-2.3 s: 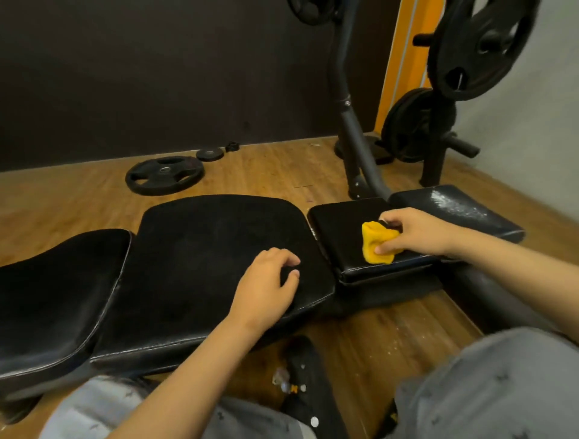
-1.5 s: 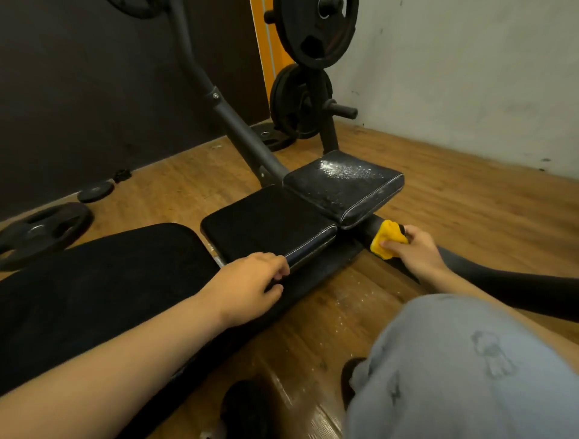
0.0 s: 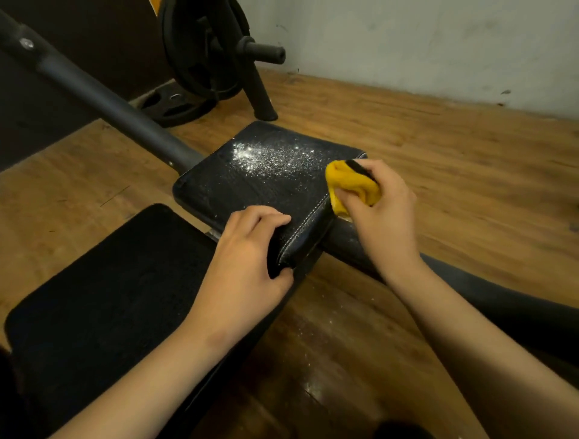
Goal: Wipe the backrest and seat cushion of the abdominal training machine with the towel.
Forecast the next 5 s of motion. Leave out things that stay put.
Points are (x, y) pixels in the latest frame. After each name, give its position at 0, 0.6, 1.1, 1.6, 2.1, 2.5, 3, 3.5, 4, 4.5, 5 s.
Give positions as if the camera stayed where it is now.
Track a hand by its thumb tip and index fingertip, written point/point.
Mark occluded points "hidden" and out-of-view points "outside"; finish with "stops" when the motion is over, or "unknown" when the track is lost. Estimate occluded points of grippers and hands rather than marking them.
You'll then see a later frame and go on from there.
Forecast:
yellow towel: (350, 186) (335, 183) (364, 160) (348, 213) (353, 221) (377, 186) (309, 280) (367, 185) (390, 134) (338, 129) (375, 147)
left hand: (288, 269)/(287, 217) (293, 266)/(289, 215) (296, 264)/(291, 212) (295, 266)/(291, 214) (294, 268)/(291, 213) (295, 267)/(290, 214) (291, 258)/(292, 215) (293, 254)/(292, 217) (222, 191)/(218, 171) (201, 179)/(192, 165) (201, 177)/(190, 164)
right hand: (338, 190)/(342, 166) (332, 192)/(335, 172) (356, 170)/(360, 148) (332, 214)/(340, 195) (343, 214)/(347, 209) (369, 179)/(373, 174) (296, 268)/(302, 268) (356, 180)/(366, 170) (377, 128)/(389, 114) (328, 128)/(331, 127) (366, 148)/(362, 144)

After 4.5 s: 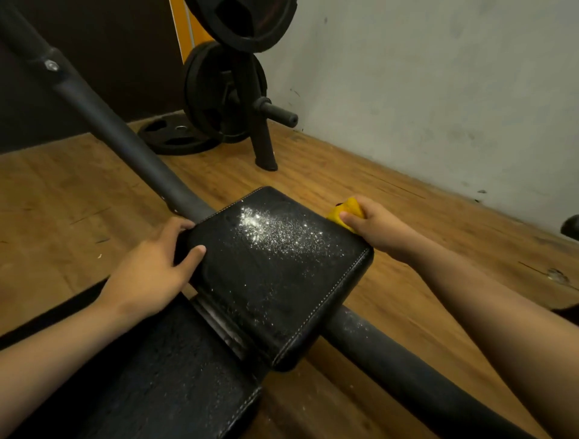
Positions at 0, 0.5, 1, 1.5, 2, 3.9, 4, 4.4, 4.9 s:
yellow towel: (346, 213) (382, 241) (334, 208) (357, 223) (333, 208) (175, 227) (159, 235) (163, 229) (227, 199)
right hand: (338, 211)/(339, 209) (373, 241)/(369, 235) (323, 213)/(321, 213) (346, 226)/(341, 229) (320, 211)/(325, 211) (171, 234)/(174, 234) (157, 243)/(157, 242) (157, 239)/(156, 235) (222, 209)/(221, 202)

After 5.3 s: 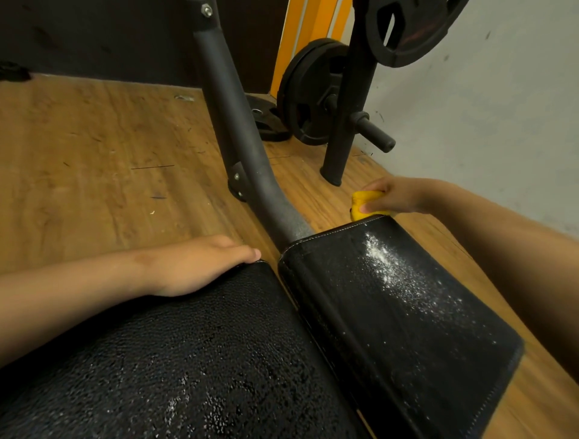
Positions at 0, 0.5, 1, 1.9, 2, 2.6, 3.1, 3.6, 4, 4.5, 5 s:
yellow towel: (366, 205) (388, 224) (368, 222) (409, 240) (395, 272) (432, 305) (464, 274) (486, 307) (497, 346) (513, 323) (486, 331)
left hand: (268, 249)/(253, 269) (304, 241)/(307, 264) (307, 238)/(306, 263) (306, 235)/(299, 261) (306, 235)/(298, 262) (305, 234)/(299, 260) (304, 233)/(294, 256) (305, 234)/(290, 254) (305, 234)/(286, 253) (308, 234)/(284, 254) (307, 236)/(278, 254)
right hand: (358, 209)/(356, 195) (377, 225)/(382, 211) (358, 223)/(363, 211) (402, 241)/(411, 228) (388, 276)/(392, 260) (425, 311)/(433, 293) (455, 275)/(467, 265) (471, 305)/(480, 291) (484, 349)/(490, 330) (500, 321)/(510, 309) (478, 330)/(491, 321)

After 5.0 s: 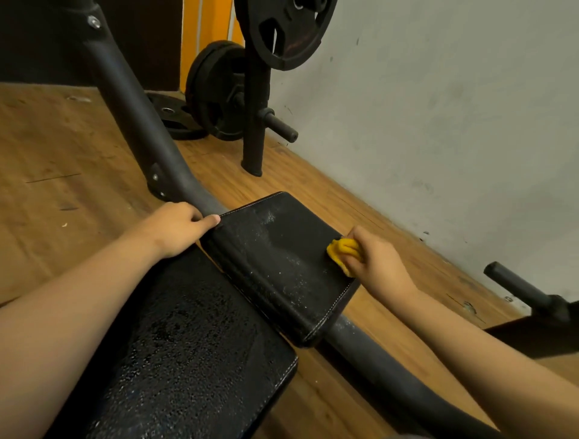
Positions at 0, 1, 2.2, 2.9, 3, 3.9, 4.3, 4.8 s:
yellow towel: (345, 254) (302, 239) (252, 217) (240, 219) (235, 214) (242, 273) (292, 321) (323, 277)
left hand: (219, 213)/(200, 234) (221, 212)/(204, 230) (220, 211)/(205, 233) (183, 224)/(174, 255) (183, 225)/(171, 255) (179, 223)/(162, 252) (182, 224)/(167, 245) (207, 230)/(205, 231)
right hand: (341, 255)/(346, 247) (295, 241)/(302, 232) (243, 219)/(246, 206) (231, 225)/(227, 208) (229, 218)/(226, 202) (227, 276)/(237, 272) (276, 323)/(281, 318) (316, 278)/(311, 257)

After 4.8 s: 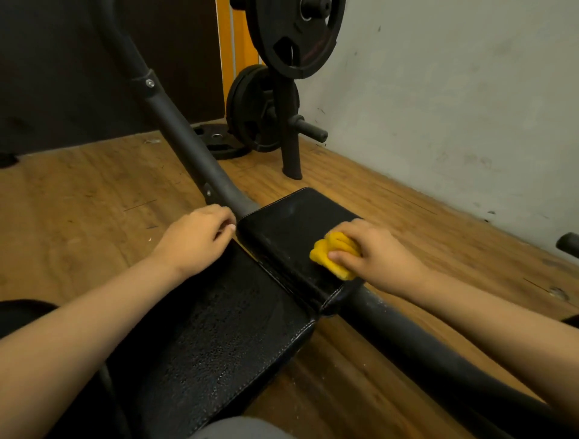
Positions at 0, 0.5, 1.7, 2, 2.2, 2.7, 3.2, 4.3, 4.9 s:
yellow towel: (334, 253) (264, 234) (341, 193) (330, 187) (310, 186) (286, 207) (297, 192) (284, 200) (318, 190)
left hand: (235, 224)/(235, 225) (228, 230)/(228, 229) (236, 226)/(234, 230) (260, 220)/(250, 231) (259, 219)/(250, 230) (250, 222)/(251, 228) (250, 227)/(252, 225) stops
right hand: (326, 255)/(323, 238) (259, 236)/(253, 222) (334, 193)/(344, 178) (323, 185)/(335, 176) (306, 187)/(319, 173) (285, 206)/(291, 199) (296, 195)/(300, 187) (276, 202)/(278, 190) (310, 189)/(323, 173)

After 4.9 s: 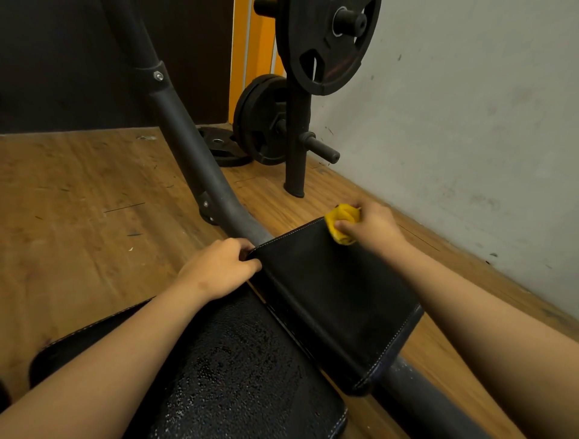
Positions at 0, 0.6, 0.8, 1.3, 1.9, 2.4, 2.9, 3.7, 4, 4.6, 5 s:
yellow towel: (342, 223) (361, 247) (385, 251) (371, 335) (356, 365) (434, 249) (405, 263) (375, 322) (368, 337) (438, 266) (346, 323)
left hand: (260, 259)/(259, 253) (263, 264)/(265, 260) (258, 262)/(259, 256) (322, 333)/(325, 297) (319, 338)/(323, 297) (321, 338)/(325, 294) (326, 343)/(328, 298) (330, 342)/(328, 294) (329, 341)/(327, 293) (257, 290)/(259, 272) (213, 280)/(214, 273)
right hand: (335, 221)/(348, 204) (354, 249)/(359, 230) (379, 251)/(385, 233) (367, 340)/(360, 311) (346, 366)/(338, 336) (430, 245)/(442, 230) (396, 270)/(413, 264) (365, 331)/(387, 329) (358, 345)/(375, 341) (428, 263)/(441, 251) (337, 323)/(342, 316)

